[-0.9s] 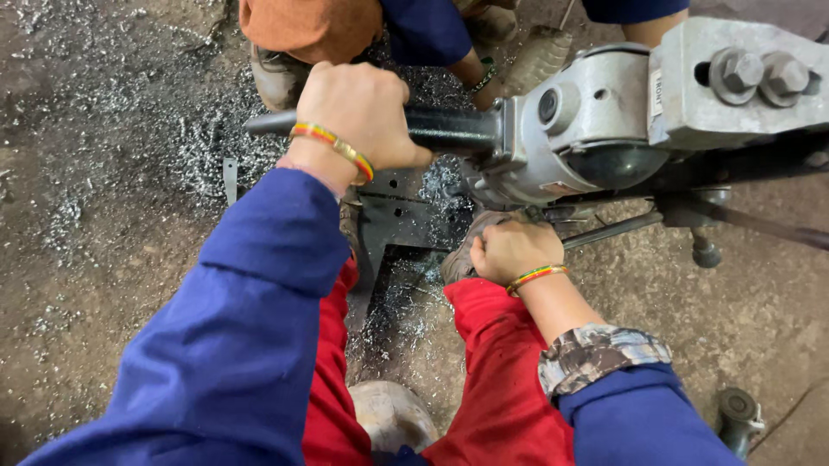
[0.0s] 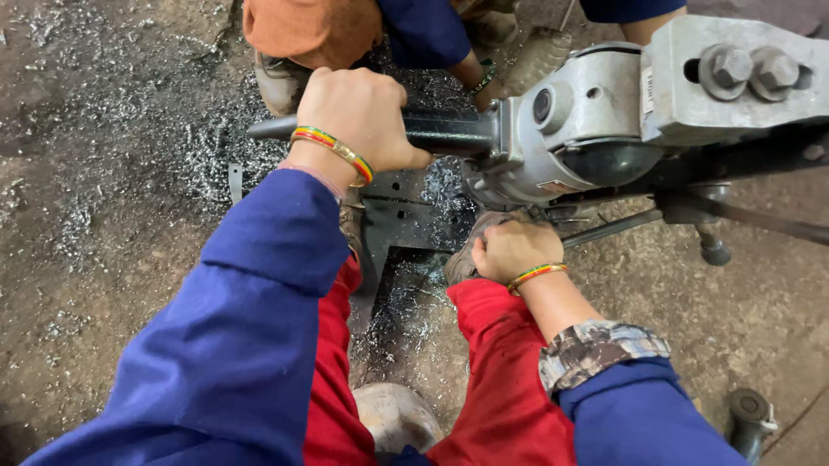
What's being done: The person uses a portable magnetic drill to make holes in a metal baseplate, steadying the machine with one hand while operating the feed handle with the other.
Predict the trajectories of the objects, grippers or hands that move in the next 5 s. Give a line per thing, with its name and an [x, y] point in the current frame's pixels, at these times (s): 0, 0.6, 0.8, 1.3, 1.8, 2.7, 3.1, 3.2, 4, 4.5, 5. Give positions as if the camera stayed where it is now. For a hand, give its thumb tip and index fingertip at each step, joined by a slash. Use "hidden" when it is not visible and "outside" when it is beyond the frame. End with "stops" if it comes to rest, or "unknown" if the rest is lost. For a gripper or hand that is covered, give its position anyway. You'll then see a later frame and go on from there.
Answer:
portable magnetic drill: [619, 145] [617, 146] [612, 145] [600, 135] [608, 130] [622, 125] [619, 124] [618, 123] [616, 128] [640, 125] [631, 113]
left hand: [427, 158]/[392, 120] [427, 158]/[392, 119] [425, 157]/[391, 117] [419, 157]/[382, 112] [424, 153]/[385, 109] [431, 151]/[394, 114] [433, 146]/[397, 111] [435, 147]/[397, 111] [433, 146]/[397, 109] [430, 143]/[387, 98] [435, 133]/[390, 78]
right hand: [480, 241]/[501, 247] [481, 240]/[501, 246] [480, 239]/[496, 244] [480, 238]/[494, 239] [482, 233]/[495, 237] [491, 233]/[508, 235] [493, 234]/[508, 235] [493, 234]/[508, 235] [512, 250]/[512, 239] [800, 222]/[803, 227] unknown

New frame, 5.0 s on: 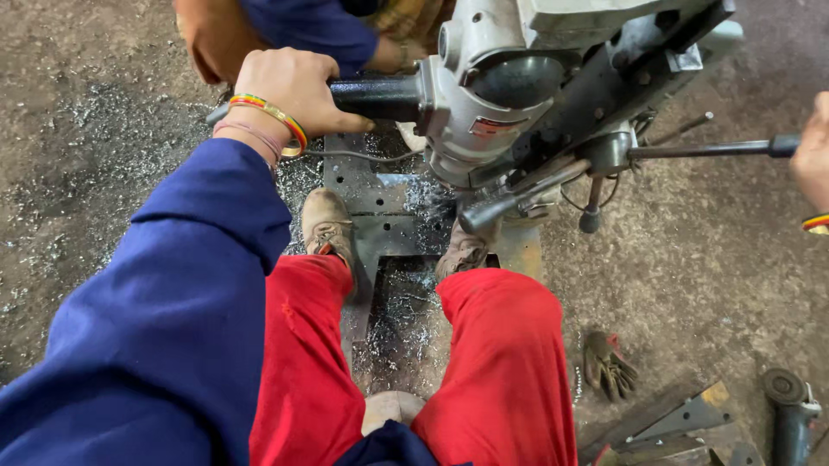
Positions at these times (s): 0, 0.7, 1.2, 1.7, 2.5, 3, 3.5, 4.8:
portable magnetic drill: [544, 80] [517, 82] [541, 95] [533, 73] [568, 119] [530, 86] [557, 108] [549, 98]
left hand: [369, 130]/[324, 91] [355, 142]/[302, 111] [370, 149]/[322, 123] [361, 84]/[327, 46] [409, 182]/[363, 166] [366, 86]/[325, 41] [402, 145]/[354, 119] [406, 147]/[354, 123]

